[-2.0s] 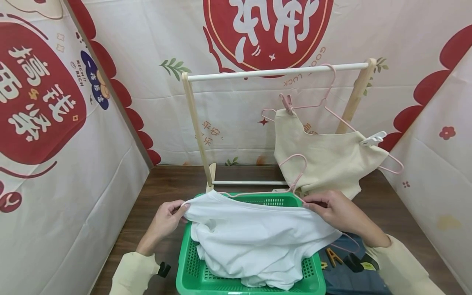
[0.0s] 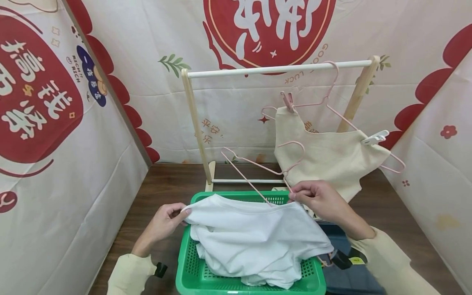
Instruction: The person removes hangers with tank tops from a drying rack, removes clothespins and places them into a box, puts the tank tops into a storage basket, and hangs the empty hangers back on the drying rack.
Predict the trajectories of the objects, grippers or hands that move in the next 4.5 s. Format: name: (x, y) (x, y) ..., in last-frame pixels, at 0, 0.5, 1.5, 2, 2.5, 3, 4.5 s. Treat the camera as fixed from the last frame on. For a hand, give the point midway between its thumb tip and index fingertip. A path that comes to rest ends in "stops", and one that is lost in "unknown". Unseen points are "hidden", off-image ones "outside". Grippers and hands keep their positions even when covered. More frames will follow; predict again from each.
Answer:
pink wire hanger: (281, 180) (278, 176) (278, 155) (280, 147) (274, 139) (271, 139) (258, 142)
left hand: (200, 213) (202, 216) (204, 228) (206, 234) (203, 222) (200, 216) (200, 209)
right hand: (296, 197) (290, 190) (287, 170) (286, 161) (281, 153) (279, 154) (267, 150)

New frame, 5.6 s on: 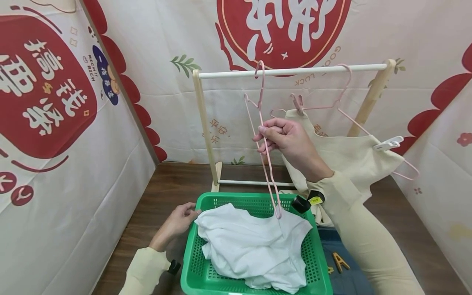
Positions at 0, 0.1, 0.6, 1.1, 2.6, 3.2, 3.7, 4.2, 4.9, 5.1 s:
right hand: (266, 131) (264, 128) (262, 121) (261, 122) (266, 134) (281, 135) (296, 135) (317, 137) (367, 138) (390, 137)

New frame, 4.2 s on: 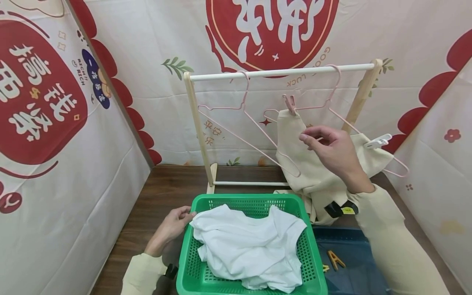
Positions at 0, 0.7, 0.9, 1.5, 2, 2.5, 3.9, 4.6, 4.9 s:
cream tank top on pink hanger: (317, 171) (317, 171) (317, 171) (317, 171) (317, 171) (330, 164) stops
right hand: (309, 136) (357, 136) (379, 134) (411, 135) (397, 142) (383, 151) (370, 155) (376, 152) (380, 153)

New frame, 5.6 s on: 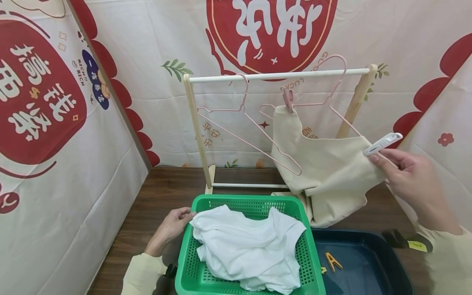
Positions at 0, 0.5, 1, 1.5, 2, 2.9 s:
cream tank top on pink hanger: (324, 166) (326, 168) (328, 171) (329, 174) (320, 180) (296, 185)
pink clothespin: (288, 100) (284, 102) (286, 100) (285, 101) (270, 105) (239, 114)
right hand: (379, 156) (387, 161) (396, 165) (404, 170) (395, 173) (375, 181)

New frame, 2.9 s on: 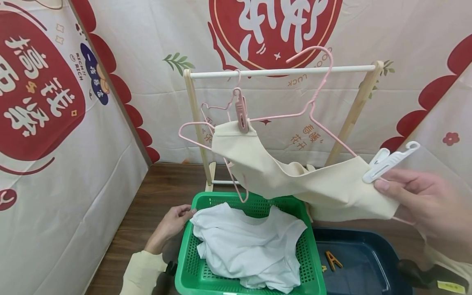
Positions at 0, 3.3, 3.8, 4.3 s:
cream tank top on pink hanger: (299, 184) (256, 220) (258, 217) (267, 212)
pink clothespin: (241, 111) (193, 95) (199, 93) (211, 92)
right hand: (379, 181) (378, 205) (375, 202) (370, 197)

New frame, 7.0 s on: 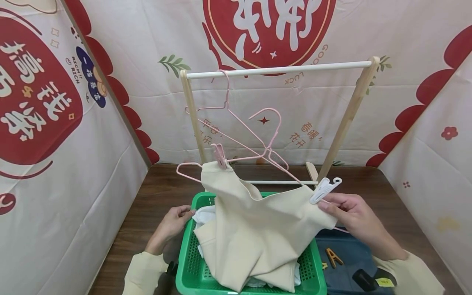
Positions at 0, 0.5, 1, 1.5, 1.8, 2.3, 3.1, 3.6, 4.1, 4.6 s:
pink clothespin: (220, 156) (212, 177) (212, 185) (212, 187) (212, 187) (212, 187) (212, 187) (211, 188) stops
left hand: (203, 210) (203, 210) (203, 211) (203, 211) (197, 210) (187, 195) (214, 184) (220, 184) (220, 188) (221, 194)
right hand: (325, 205) (315, 212) (305, 212) (302, 212) stops

